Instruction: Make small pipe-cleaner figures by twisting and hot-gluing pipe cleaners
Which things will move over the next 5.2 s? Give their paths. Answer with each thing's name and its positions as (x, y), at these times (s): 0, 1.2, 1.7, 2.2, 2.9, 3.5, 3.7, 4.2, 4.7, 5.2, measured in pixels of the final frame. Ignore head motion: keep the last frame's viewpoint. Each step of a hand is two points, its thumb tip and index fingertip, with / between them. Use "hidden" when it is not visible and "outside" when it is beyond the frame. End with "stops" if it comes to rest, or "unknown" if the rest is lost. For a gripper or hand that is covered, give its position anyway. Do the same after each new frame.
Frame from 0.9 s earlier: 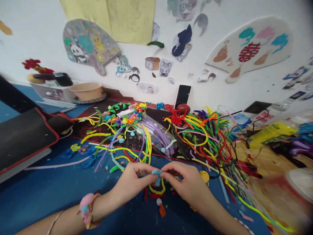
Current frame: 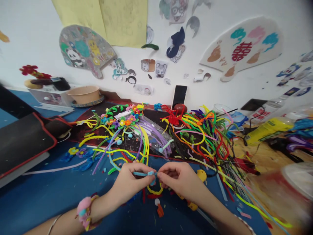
light blue pipe-cleaner figure: (153, 176) (154, 171) (152, 170) (150, 166) (143, 153) (150, 165) stops
yellow hot glue gun: (200, 178) (200, 178) (200, 178) (182, 190) (185, 182) (188, 167) stops
left hand: (155, 175)/(156, 176) (156, 169)/(153, 169) (153, 164)/(152, 168) (149, 162)/(147, 166) (141, 151)/(140, 154) (148, 161)/(147, 163) (148, 163)/(147, 164) stops
right hand: (158, 175)/(158, 180) (155, 178)/(157, 170) (158, 179)/(158, 170) (182, 181)/(175, 182) (197, 186)/(180, 175) (191, 173)/(180, 181) (185, 171)/(180, 180) (182, 171)/(180, 179) stops

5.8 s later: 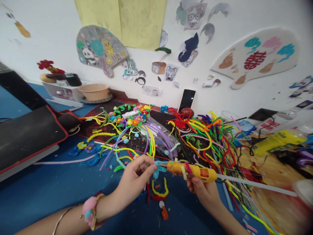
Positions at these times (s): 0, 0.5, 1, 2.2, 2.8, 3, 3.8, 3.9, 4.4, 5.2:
light blue pipe-cleaner figure: (159, 168) (159, 168) (159, 169) (159, 169) (159, 169) (159, 169) (159, 168) (158, 167) (151, 156) (158, 167)
yellow hot glue gun: (193, 171) (193, 171) (192, 172) (193, 171) (193, 171) (192, 171) (192, 171) (194, 172) (191, 185) (201, 182)
left hand: (155, 166)/(153, 167) (155, 166)/(153, 168) (155, 166)/(154, 168) (156, 165)/(154, 168) (156, 166)/(154, 168) (155, 166)/(154, 169) (156, 165)/(153, 168) (156, 164)/(153, 167) (148, 153)/(147, 155) (155, 165)/(153, 167)
right hand: (189, 176)/(188, 186) (190, 175)/(191, 186) (190, 176)/(193, 190) (191, 173)/(186, 182) (190, 175)/(188, 183) (190, 175)/(189, 185) (189, 175)/(188, 184) (192, 175)/(190, 185) (187, 195)/(187, 183) (163, 171)/(162, 172)

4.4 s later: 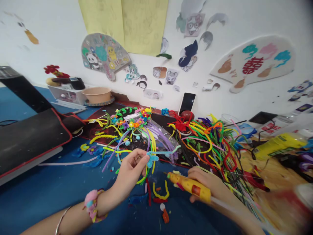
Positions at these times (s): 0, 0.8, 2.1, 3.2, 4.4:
light blue pipe-cleaner figure: (153, 158) (159, 169) (158, 170) (161, 175) (168, 193)
yellow hot glue gun: (191, 187) (205, 182) stops
left hand: (150, 155)/(148, 157) (156, 167)/(154, 168) (155, 165)/(156, 169) (152, 174)/(158, 174) (162, 192)/(166, 189)
right hand: (188, 198)/(187, 185) (164, 173)/(163, 174) (168, 177)/(162, 167) (160, 174)/(157, 180) (179, 200)/(171, 198)

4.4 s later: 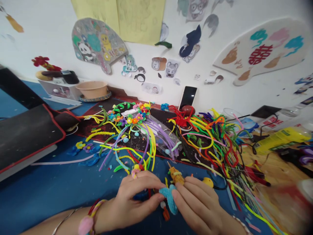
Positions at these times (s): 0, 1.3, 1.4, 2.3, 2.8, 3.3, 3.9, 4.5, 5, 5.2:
light blue pipe-cleaner figure: (169, 195) (173, 172) (172, 171) (168, 175) (167, 189) (167, 203) (168, 200) (168, 182) (165, 176) (165, 176)
left hand: (162, 194)/(167, 191) (161, 183)/(164, 182) (160, 181)/(163, 179) (160, 176)/(161, 180) (157, 183)/(159, 187) (160, 192)/(162, 190) (164, 202)/(166, 195) (153, 181)/(158, 182) (153, 174)/(158, 176) (152, 173)/(155, 180)
right hand: (181, 203)/(173, 200) (174, 173)/(174, 177) (171, 171)/(172, 176) (170, 178)/(170, 180) (171, 189)/(168, 189) (175, 206)/(170, 206) (178, 206)/(172, 203) (172, 183)/(171, 186) (165, 178)/(167, 181) (165, 178)/(167, 180)

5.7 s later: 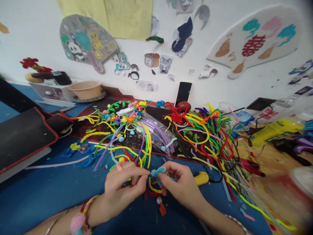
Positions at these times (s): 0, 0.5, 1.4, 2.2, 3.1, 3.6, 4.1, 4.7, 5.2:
light blue pipe-cleaner figure: (157, 172) (157, 173) (158, 171) (157, 169) (163, 170) (166, 171) (162, 164) (159, 167) (162, 164)
left hand: (144, 173)/(149, 177) (141, 171)/(144, 180) (154, 184)/(150, 184) (154, 188)/(150, 188) (153, 179)/(150, 182) (151, 177)/(149, 180) (153, 179)/(150, 182) stops
right hand: (157, 175)/(160, 178) (156, 174)/(159, 177) (159, 170)/(160, 172) (159, 182)/(165, 175) (164, 187)/(171, 175) (170, 191)/(175, 176) (164, 183)/(169, 172) (160, 184)/(167, 174) (164, 178)/(169, 169)

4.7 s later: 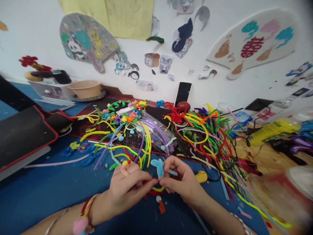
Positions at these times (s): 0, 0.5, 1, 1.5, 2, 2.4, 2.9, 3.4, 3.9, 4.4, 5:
light blue pipe-cleaner figure: (159, 166) (162, 163) (161, 166) (157, 173) (159, 177) (158, 178) (158, 174) (158, 183) (157, 176) (158, 172) (156, 166)
left hand: (154, 178)/(151, 181) (153, 179)/(150, 181) (143, 180)/(151, 181) (155, 176)/(157, 174) (157, 175)/(156, 183) (155, 175)/(154, 184) (156, 176)/(155, 181) (161, 177)/(159, 180) (160, 168)/(155, 173) (159, 169)/(157, 169) (155, 164)/(154, 165)
right hand: (160, 182)/(166, 172) (164, 176)/(169, 167) (165, 171)/(166, 167) (158, 171)/(157, 173) (160, 168)/(160, 168) (161, 172)/(162, 171) (160, 170)/(160, 170) (161, 175)/(158, 175) (163, 173)/(158, 169) (166, 170)/(157, 164) (161, 171)/(156, 165)

